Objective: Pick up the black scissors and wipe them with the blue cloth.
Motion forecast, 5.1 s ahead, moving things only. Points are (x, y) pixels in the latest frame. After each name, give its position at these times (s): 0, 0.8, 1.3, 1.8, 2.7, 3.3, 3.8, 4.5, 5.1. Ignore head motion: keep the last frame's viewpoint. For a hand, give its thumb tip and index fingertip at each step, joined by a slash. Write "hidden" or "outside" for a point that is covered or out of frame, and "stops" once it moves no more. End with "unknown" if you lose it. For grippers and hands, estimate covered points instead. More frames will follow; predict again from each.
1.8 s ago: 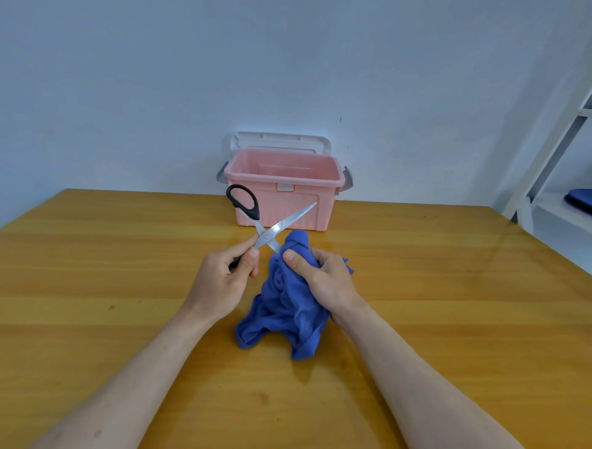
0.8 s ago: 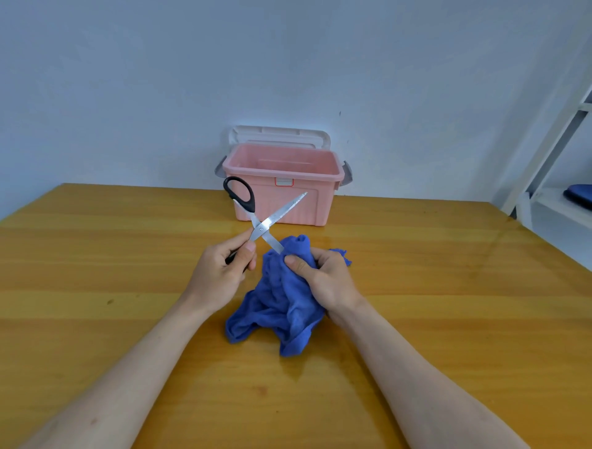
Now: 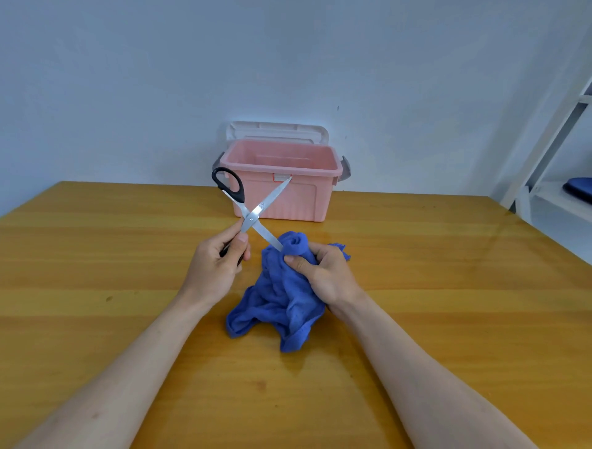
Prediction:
black-handled scissors: (251, 219) (248, 216) (252, 217) (209, 207) (281, 223) (283, 231) (275, 231) (276, 236) (271, 234)
left hand: (243, 232)/(252, 216) (240, 229)/(252, 217) (244, 232)/(256, 215) (206, 218)/(221, 212) (268, 247)/(278, 223) (270, 245)/(278, 246) (261, 241)/(269, 241) (264, 242)/(270, 246) (261, 239)/(263, 241)
right hand: (285, 256)/(285, 262) (282, 248)/(287, 261) (283, 250)/(283, 261) (301, 241)/(315, 263) (289, 244)/(278, 254) (288, 249)/(275, 261) (283, 248)/(270, 246) (284, 256)/(270, 252) (285, 249)/(298, 269)

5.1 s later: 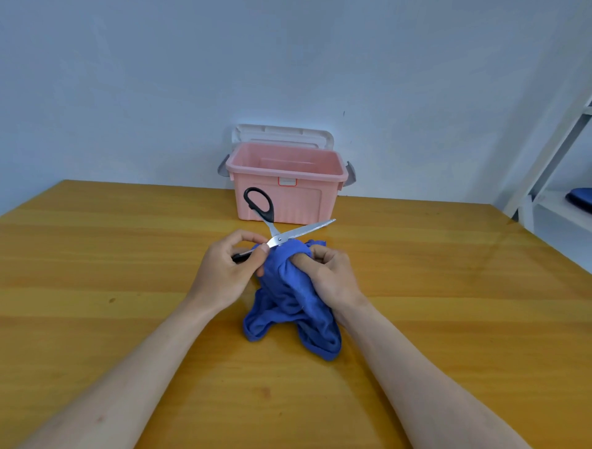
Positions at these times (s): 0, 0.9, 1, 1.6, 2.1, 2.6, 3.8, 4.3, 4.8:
black-handled scissors: (278, 239) (278, 234) (277, 234) (264, 223) (261, 222) (260, 224) (289, 233) (292, 239) (287, 235)
blue cloth: (291, 297) (291, 297) (294, 295) (293, 299) (298, 295) (313, 300) (306, 291) (307, 294) (301, 290)
left hand: (266, 244)/(269, 246) (262, 239)/(265, 259) (262, 239)/(264, 259) (251, 231)/(253, 251) (249, 231)/(253, 248) (247, 230)/(251, 245) (275, 248)/(285, 264) (278, 246)/(286, 262) (278, 245)/(283, 269)
right hand: (291, 254)/(303, 274) (290, 251)/(283, 245) (291, 248)/(286, 251) (294, 253)/(285, 244) (300, 253)/(316, 272) (318, 268)/(305, 271) (299, 245)/(306, 269) (299, 269)/(290, 264) (297, 246)/(292, 265)

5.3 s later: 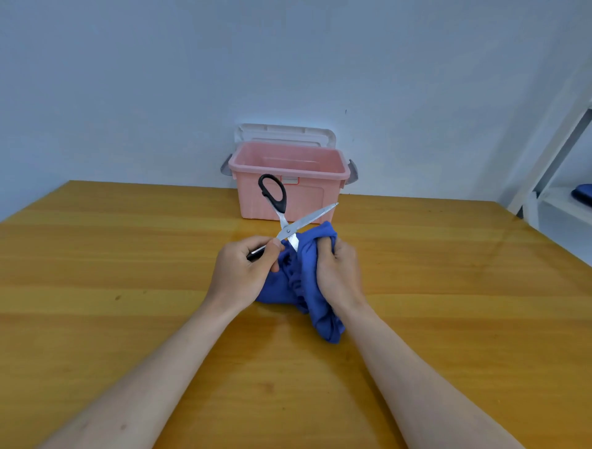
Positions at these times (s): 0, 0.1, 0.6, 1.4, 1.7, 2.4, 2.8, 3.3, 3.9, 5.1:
black-handled scissors: (288, 231) (287, 232) (284, 235) (295, 240) (286, 229) (315, 219) (309, 213) (275, 225) (272, 262) (280, 235)
blue cloth: (305, 282) (311, 281) (335, 265) (318, 279) (295, 275) (298, 278) (300, 275) (322, 256) (350, 282) (311, 291)
left hand: (276, 239)/(282, 261) (275, 241)/(280, 264) (271, 242)/(281, 253) (280, 248)/(288, 263) (273, 242)/(282, 249) (282, 265)/(287, 277) (283, 261)/(293, 268) (269, 243)/(265, 236) (250, 259)/(265, 254) (274, 246)/(291, 230)
right hand: (324, 233)/(321, 261) (332, 230)/(315, 251) (376, 227)/(385, 217) (328, 240)/(331, 243) (322, 252)/(308, 233) (309, 250)/(301, 239) (308, 240)/(299, 243) (360, 222)/(348, 221) (371, 226)/(357, 228) (329, 231)/(326, 234)

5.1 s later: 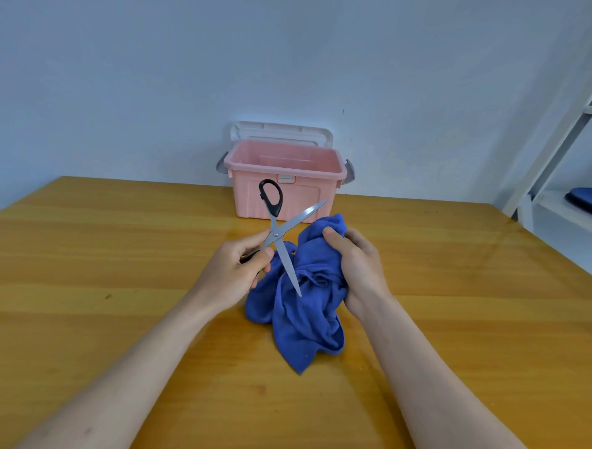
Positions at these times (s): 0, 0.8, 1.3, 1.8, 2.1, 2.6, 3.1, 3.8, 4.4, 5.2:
black-handled scissors: (276, 234) (242, 223) (271, 240) (281, 242) (287, 244) (290, 241) (286, 241) (284, 239) (286, 233) (286, 234)
blue cloth: (306, 292) (300, 292) (332, 265) (294, 289) (297, 297) (297, 292) (290, 296) stops
left hand: (269, 246)/(286, 230) (240, 235)/(258, 228) (267, 247)/(280, 244) (277, 252)/(283, 236) (281, 258)/(302, 243) (278, 258)/(296, 246) (271, 251)/(289, 235) (271, 250)/(290, 235) (275, 247)/(284, 224) (275, 245)/(294, 229)
right hand: (325, 231)/(322, 234) (272, 313)/(279, 298) (346, 226)/(332, 222) (295, 254)/(288, 248) (288, 252)/(279, 266) (293, 251)/(279, 261) (289, 257)/(273, 267) (288, 255)/(273, 255) (289, 238)/(284, 255) (289, 246)/(288, 265)

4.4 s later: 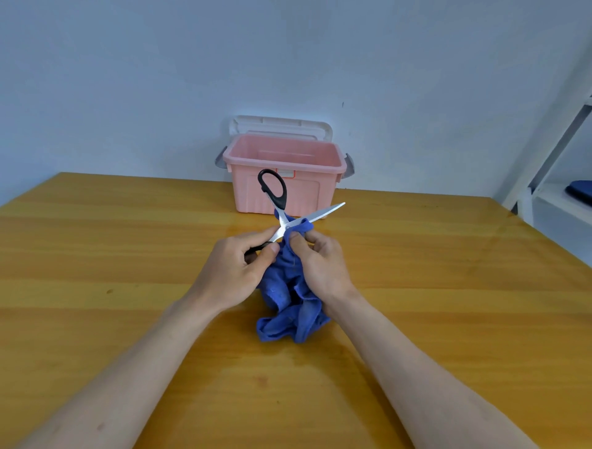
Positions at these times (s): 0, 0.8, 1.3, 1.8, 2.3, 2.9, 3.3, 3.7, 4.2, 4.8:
black-handled scissors: (285, 227) (286, 228) (284, 227) (282, 227) (282, 231) (285, 226) (276, 217) (269, 214) (256, 203) (261, 206)
blue cloth: (291, 287) (289, 288) (289, 290) (287, 292) (288, 293) (287, 289) (286, 289) (282, 291) (277, 294) (285, 292)
left hand: (274, 241)/(283, 218) (274, 239)/(294, 223) (273, 242)/(283, 220) (268, 241)/(281, 222) (268, 244)/(280, 225) (271, 241)/(286, 221) (263, 233)/(266, 214) (257, 227)/(267, 209) (246, 220)/(251, 201) (250, 222)/(253, 203)
right hand: (288, 232)/(284, 249) (289, 240)/(287, 259) (290, 237)/(302, 263) (288, 239)/(290, 267) (287, 256)/(274, 246) (285, 243)/(277, 244) (285, 241)/(279, 252) (280, 245)/(277, 261) (278, 240)/(294, 271) (292, 242)/(290, 258)

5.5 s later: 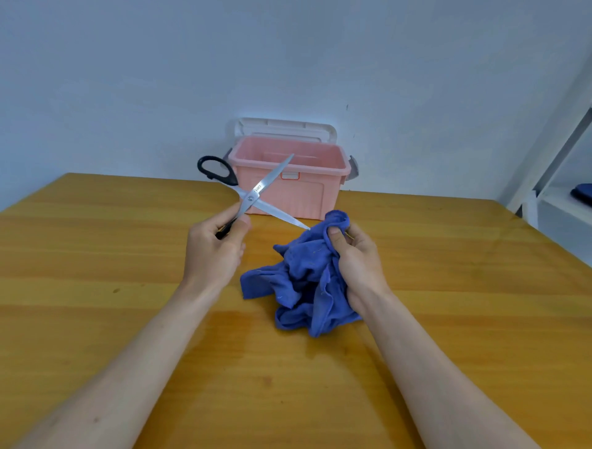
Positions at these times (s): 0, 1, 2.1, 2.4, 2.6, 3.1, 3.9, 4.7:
black-handled scissors: (251, 197) (293, 231) (286, 227) (288, 233) (286, 230) (277, 226) (284, 226) (269, 214)
blue cloth: (307, 278) (300, 296) (299, 297) stops
left hand: (245, 215)/(256, 197) (281, 247)/(294, 231) (275, 239)/(291, 229) (277, 244)/(292, 232) (274, 242)/(288, 230) (266, 238)/(281, 230) (274, 236)/(291, 224) (258, 229)/(270, 218)
right hand: (329, 227)/(320, 226) (297, 230)/(294, 258) (296, 239)/(286, 260) (293, 240)/(289, 267) (294, 254)/(280, 257) (291, 246)/(305, 274) (290, 246)/(282, 263) (294, 252)/(281, 253)

